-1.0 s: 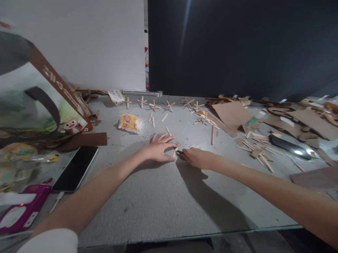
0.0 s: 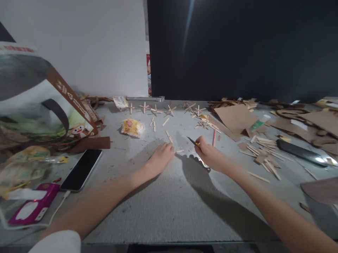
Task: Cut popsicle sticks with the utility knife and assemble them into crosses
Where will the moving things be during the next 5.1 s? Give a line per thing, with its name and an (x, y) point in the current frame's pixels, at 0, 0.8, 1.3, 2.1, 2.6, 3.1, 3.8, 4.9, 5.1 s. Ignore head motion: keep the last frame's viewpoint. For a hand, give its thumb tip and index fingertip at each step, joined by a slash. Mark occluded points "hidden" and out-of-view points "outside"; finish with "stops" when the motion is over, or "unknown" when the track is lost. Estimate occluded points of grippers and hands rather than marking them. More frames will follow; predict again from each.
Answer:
short wooden popsicle stick: (179, 151) (183, 144) (187, 140) stops
left hand: (165, 155)/(171, 157) (186, 144)/(184, 149) (187, 143)/(184, 149) (188, 144)/(185, 150) stops
right hand: (194, 147)/(194, 147) (196, 149)/(188, 144) (195, 147)/(186, 145) stops

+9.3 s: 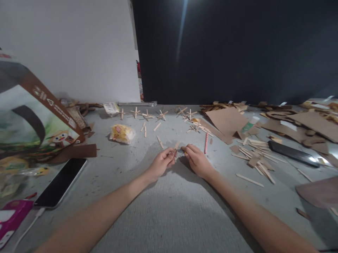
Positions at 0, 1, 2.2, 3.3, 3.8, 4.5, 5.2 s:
short wooden popsicle stick: (176, 146) (178, 146) (177, 147) (175, 148) (180, 148) (180, 156) (178, 155)
left hand: (177, 151)/(175, 158) (177, 150)/(176, 158) (176, 150)/(175, 160) (175, 150)/(175, 158) (179, 155)/(177, 162) (182, 160)/(181, 162) (180, 156)/(175, 157)
right hand: (184, 154)/(177, 152) (184, 153)/(177, 152) (183, 154)/(176, 150) (187, 150)/(182, 141) (186, 156)/(181, 157) (180, 154)/(183, 153) (182, 155)/(183, 158)

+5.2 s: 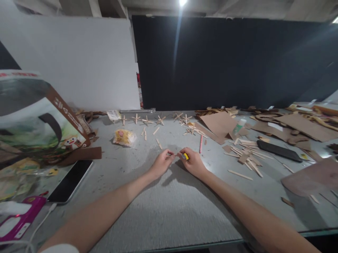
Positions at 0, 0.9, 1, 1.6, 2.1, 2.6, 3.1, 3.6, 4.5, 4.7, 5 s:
yellow utility knife: (185, 156) (186, 154) (186, 152) (182, 152) (185, 153) (186, 156) (185, 158) (183, 159) (180, 161) stops
short wooden popsicle stick: (176, 155) (171, 146) (169, 145) (172, 145) (173, 148) (174, 156) (173, 158) stops
left hand: (177, 154)/(173, 157) (171, 147)/(170, 154) (171, 147)/(169, 153) (174, 151)/(171, 155) (173, 152)/(173, 148) (174, 160)/(176, 157) (173, 161)/(178, 155) (174, 165)/(179, 157) stops
right hand: (179, 154)/(180, 158) (181, 154)/(181, 148) (182, 153)/(181, 149) (181, 153)/(178, 153) (183, 153)/(180, 154) (186, 156)/(181, 155) (185, 159)/(180, 157) (184, 160)/(179, 157) (189, 163)/(180, 159) stops

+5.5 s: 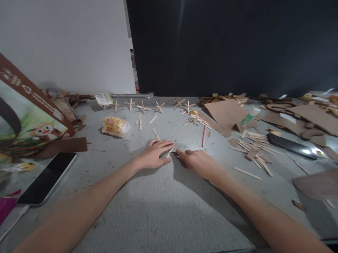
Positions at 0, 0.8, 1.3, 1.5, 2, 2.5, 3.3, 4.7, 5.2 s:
yellow utility knife: (179, 156) (180, 157) (179, 159) (178, 158) (176, 160) (180, 151) (178, 150) (174, 152) (173, 152)
short wooden popsicle stick: (170, 153) (170, 153) (170, 154) (169, 154) (170, 153) (165, 146) (164, 145) (166, 143) (166, 143)
left hand: (171, 160)/(176, 147) (172, 163)/(175, 149) (172, 164)/(175, 149) (172, 163)/(175, 150) (172, 163)/(175, 148) (165, 153)/(163, 150) (160, 146)/(160, 149) stops
right hand: (185, 159)/(179, 155) (184, 159)/(177, 155) (186, 162)/(179, 158) (189, 161)/(179, 158) (186, 161)/(179, 158) (185, 156)/(182, 153) (181, 155)/(176, 148) (178, 157)/(172, 145) (178, 158)/(172, 146)

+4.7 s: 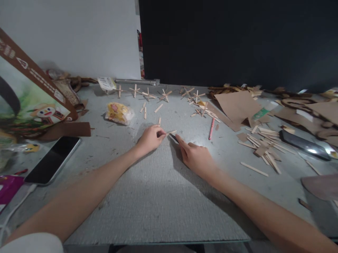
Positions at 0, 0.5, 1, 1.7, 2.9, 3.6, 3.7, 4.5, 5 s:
yellow utility knife: (178, 142) (177, 142) (177, 142) (175, 142) (178, 139) (188, 135) stops
short wooden popsicle stick: (171, 133) (170, 132) (171, 133) (170, 133) (168, 131) (163, 120) (162, 120) (170, 125) (171, 125)
left hand: (165, 135)/(165, 137) (164, 135)/(165, 137) (164, 135)/(165, 138) (163, 135)/(165, 136) (164, 132)/(164, 134) (161, 121)/(158, 127) (160, 120)/(157, 126) (172, 132)/(168, 133) (173, 132)/(168, 134)
right hand: (183, 148)/(176, 135) (181, 149)/(176, 136) (183, 152)/(176, 136) (182, 153)/(176, 136) (182, 148)/(177, 134) (186, 138)/(183, 129) (185, 138)/(182, 129) (187, 138)/(182, 134) (187, 137)/(182, 133)

